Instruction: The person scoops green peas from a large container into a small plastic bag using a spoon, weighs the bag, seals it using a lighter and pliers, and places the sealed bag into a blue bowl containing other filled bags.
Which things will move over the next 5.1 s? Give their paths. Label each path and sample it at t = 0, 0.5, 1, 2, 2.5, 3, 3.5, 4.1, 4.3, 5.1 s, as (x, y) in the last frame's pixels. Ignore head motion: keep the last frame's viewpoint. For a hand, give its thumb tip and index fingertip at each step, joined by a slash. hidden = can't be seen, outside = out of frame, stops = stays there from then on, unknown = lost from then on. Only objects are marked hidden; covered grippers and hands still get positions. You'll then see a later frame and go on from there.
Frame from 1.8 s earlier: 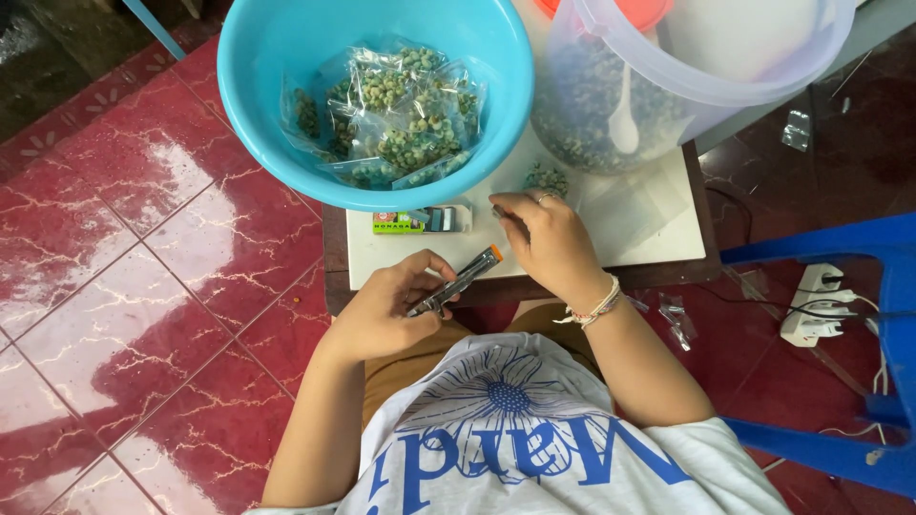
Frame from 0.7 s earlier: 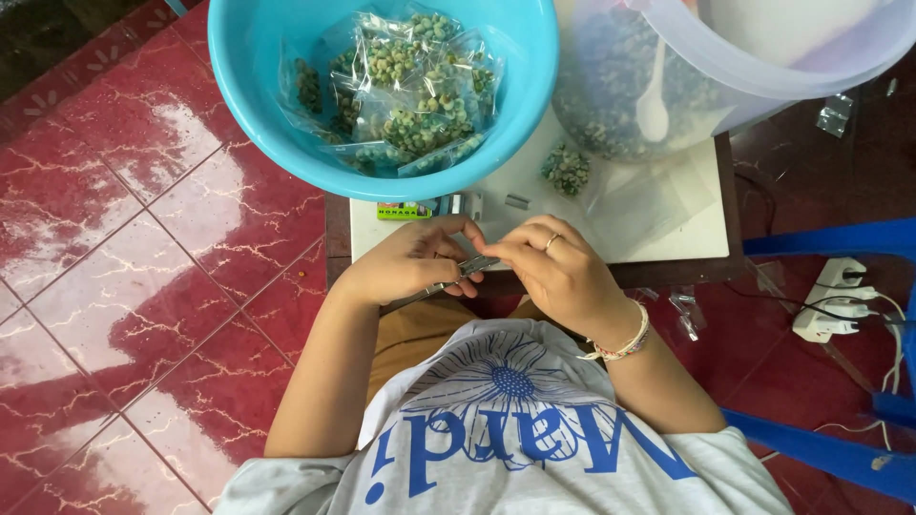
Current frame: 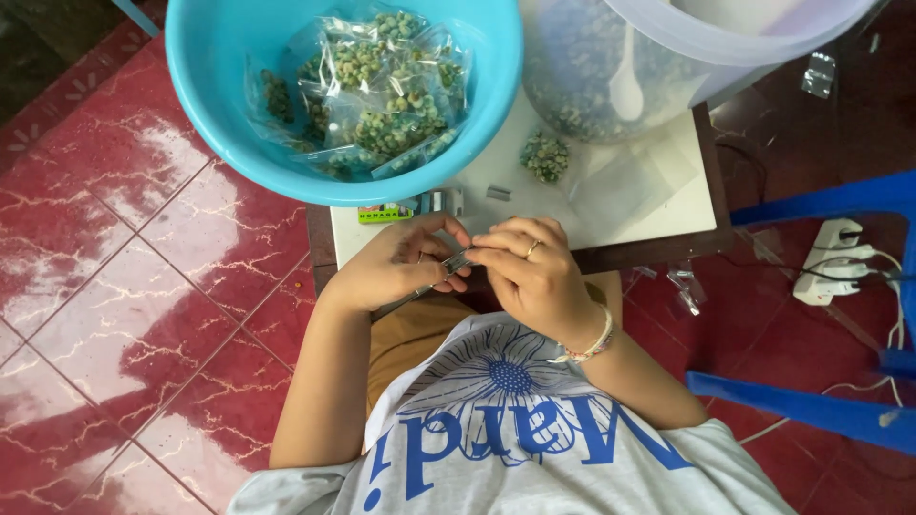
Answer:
metal stapler with orange tips: (447, 267) (467, 256) (472, 253) (476, 251) (482, 251) (484, 251) (488, 251) (476, 259) (470, 269) (476, 287)
left hand: (445, 273)/(471, 245) (451, 273)/(478, 243) (449, 276)/(475, 247) (462, 278)/(477, 251) (478, 261)/(478, 256) (477, 259)/(477, 261) (479, 255)/(482, 260) (450, 302)/(457, 269) (417, 309)/(433, 277) (471, 323)/(470, 252)
right hand: (481, 249)/(469, 259) (483, 266)/(480, 247) (493, 274)/(493, 244) (507, 243)/(503, 221) (501, 248)/(503, 230) (498, 254)/(503, 233) (498, 252)/(504, 233) (509, 248)/(511, 232) (512, 250)/(515, 231) (473, 317)/(481, 266)

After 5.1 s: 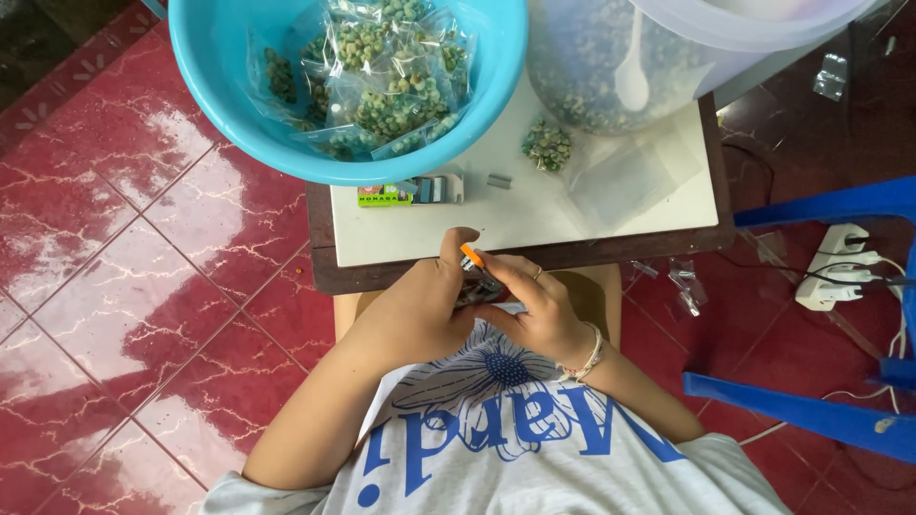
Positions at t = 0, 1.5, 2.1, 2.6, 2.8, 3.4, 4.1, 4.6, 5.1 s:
metal stapler with orange tips: (475, 278) (578, 263) (634, 270) (624, 247) (625, 249) (612, 262) (602, 258) (622, 255) (618, 252)
small clear bag of green peas: (545, 146) (545, 146) (542, 144) (551, 203) (546, 207) (531, 219) (521, 224) (538, 224) (533, 229)
left hand: (469, 313)/(471, 242) (541, 222)/(546, 201) (549, 175)/(564, 173) (548, 254)/(563, 245) (524, 243)/(497, 184) (548, 268)/(508, 197) (539, 261)/(511, 211) (532, 252)/(521, 244) (541, 273)/(529, 254)
right hand: (472, 307)/(482, 257) (573, 287)/(560, 260) (598, 259)/(584, 268) (577, 237)/(576, 244) (572, 236)/(571, 248) (556, 245)/(556, 263) (574, 256)/(558, 236) (572, 236)/(571, 245) (570, 237)/(570, 242)

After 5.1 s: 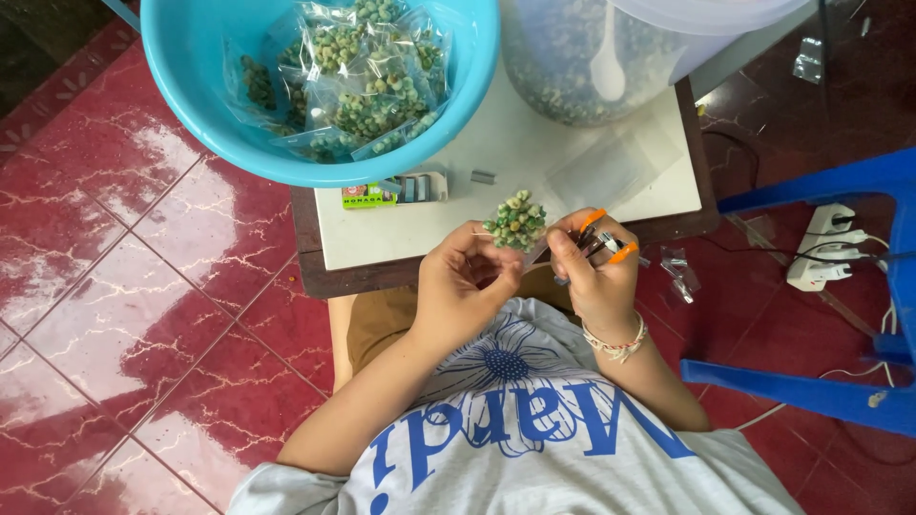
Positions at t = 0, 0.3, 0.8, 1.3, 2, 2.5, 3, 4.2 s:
metal stapler with orange tips: (600, 242) (581, 252) (547, 268) (544, 267) (535, 268) (535, 268) (531, 272) (537, 176)
small clear bag of green peas: (515, 223) (504, 218) (523, 243) (522, 248) (508, 258) (504, 266) (477, 263) (296, 121)
left hand: (525, 266)/(513, 248) (514, 258)/(503, 245) (524, 268)/(515, 254) (526, 268)/(519, 255) (541, 283)/(519, 248) (537, 280)/(516, 269) (499, 265)/(496, 258) (470, 238)/(471, 239)
right hand: (552, 229)/(552, 234) (651, 248)/(549, 230) (588, 239)/(558, 264) (585, 236)/(554, 266) (567, 239)/(543, 263) (561, 237)/(533, 263) (565, 233)/(528, 268) (534, 189)/(549, 136)

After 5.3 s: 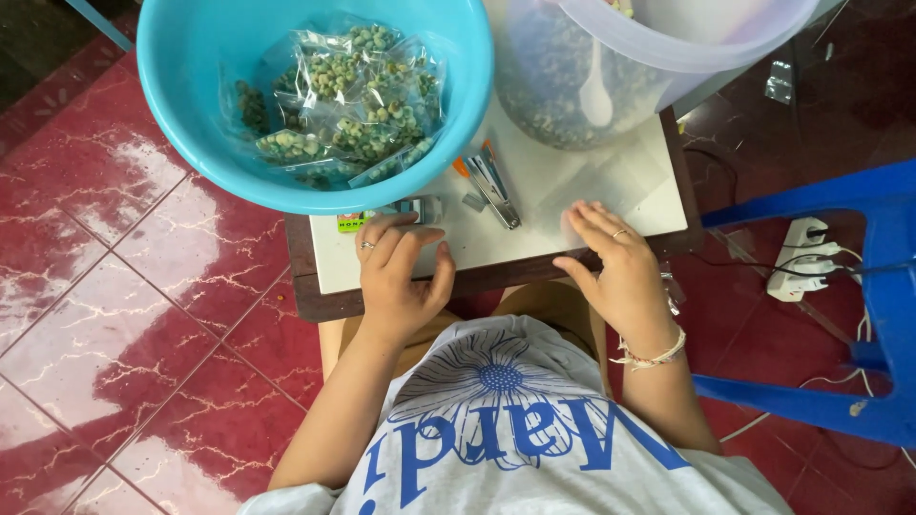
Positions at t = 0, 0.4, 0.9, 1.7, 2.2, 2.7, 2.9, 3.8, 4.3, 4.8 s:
small empty clear plastic bag: (604, 193) (585, 201) (577, 206) (582, 207) (594, 203) (614, 207) (617, 230) (501, 235) (499, 248) (497, 248)
left hand: (439, 241)/(440, 237) (438, 240)/(441, 238) (439, 239)/(444, 239) (439, 239)/(442, 243) (443, 236)/(446, 238) (451, 239)/(451, 234) (462, 243)/(455, 237) (485, 240)/(489, 237) (486, 248)/(478, 246) (477, 247)/(473, 248)
right hand: (559, 256)/(566, 215) (575, 237)/(569, 227) (570, 223)/(599, 188) (577, 218)/(619, 175) (595, 212)/(610, 183) (613, 216)/(674, 175) (581, 235)/(666, 186) (499, 250)/(508, 208) (491, 257)/(493, 227) (516, 245)/(523, 222)

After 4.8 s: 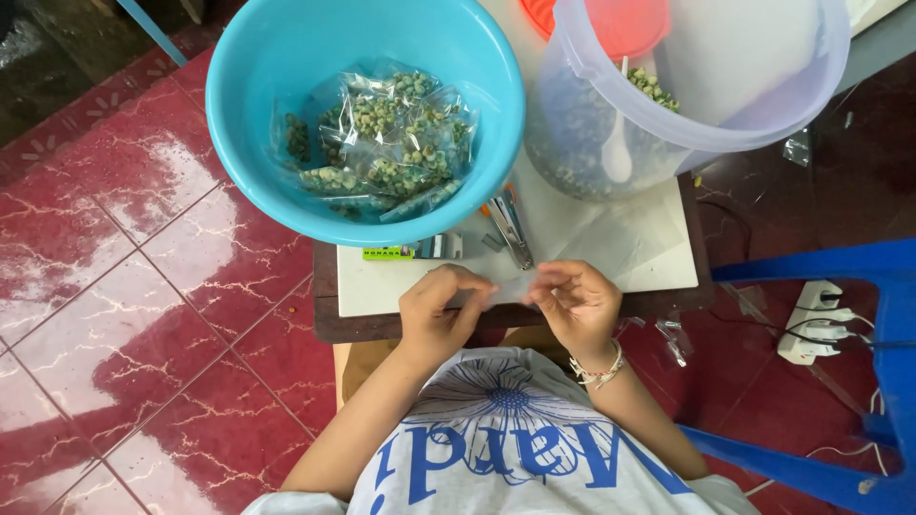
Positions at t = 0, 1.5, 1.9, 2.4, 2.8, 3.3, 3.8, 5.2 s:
small empty clear plastic bag: (511, 290) (507, 323) (506, 317) (505, 319) (505, 317) (500, 313) (504, 320) (507, 320)
left hand: (492, 287)/(488, 289) (515, 339)/(509, 290) (512, 332)/(504, 291) (514, 338)/(507, 316) (508, 314)/(500, 296) (504, 301)/(493, 293) (498, 297)/(492, 290) (510, 315)/(506, 315)
right hand: (528, 288)/(537, 267) (520, 325)/(537, 336) (521, 318)/(538, 331) (517, 320)/(526, 325) (515, 320)/(520, 297) (517, 309)/(521, 299) (537, 324)/(527, 297) (512, 312)/(508, 310)

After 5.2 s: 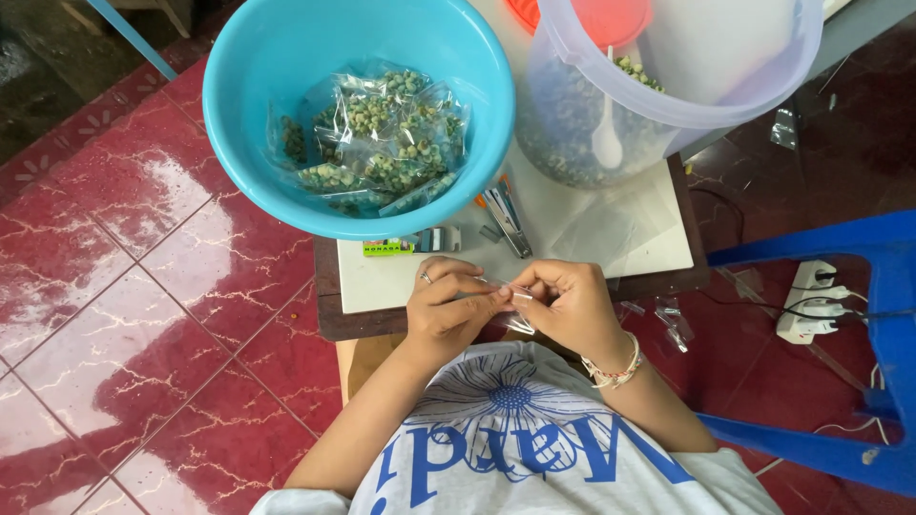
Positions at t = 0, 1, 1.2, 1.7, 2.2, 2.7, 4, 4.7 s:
small empty clear plastic bag: (508, 305) (527, 282) (529, 283) (526, 280) (525, 276) (524, 277) (528, 283) (520, 288)
white plastic spoon: (607, 132) (609, 126) (607, 133) (606, 141) (619, 41) hidden (711, 41) (615, 241)
left hand: (510, 299)/(507, 299) (518, 278)/(510, 272) (520, 275)/(514, 272) (515, 272)/(513, 268) stops
right hand: (512, 297)/(509, 295) (636, 74)/(620, 62) (622, 98)/(607, 88) (621, 95)/(617, 94) (631, 69)/(632, 73) (614, 83)/(623, 91) (775, 35)/(765, 25) (666, 245)/(646, 232)

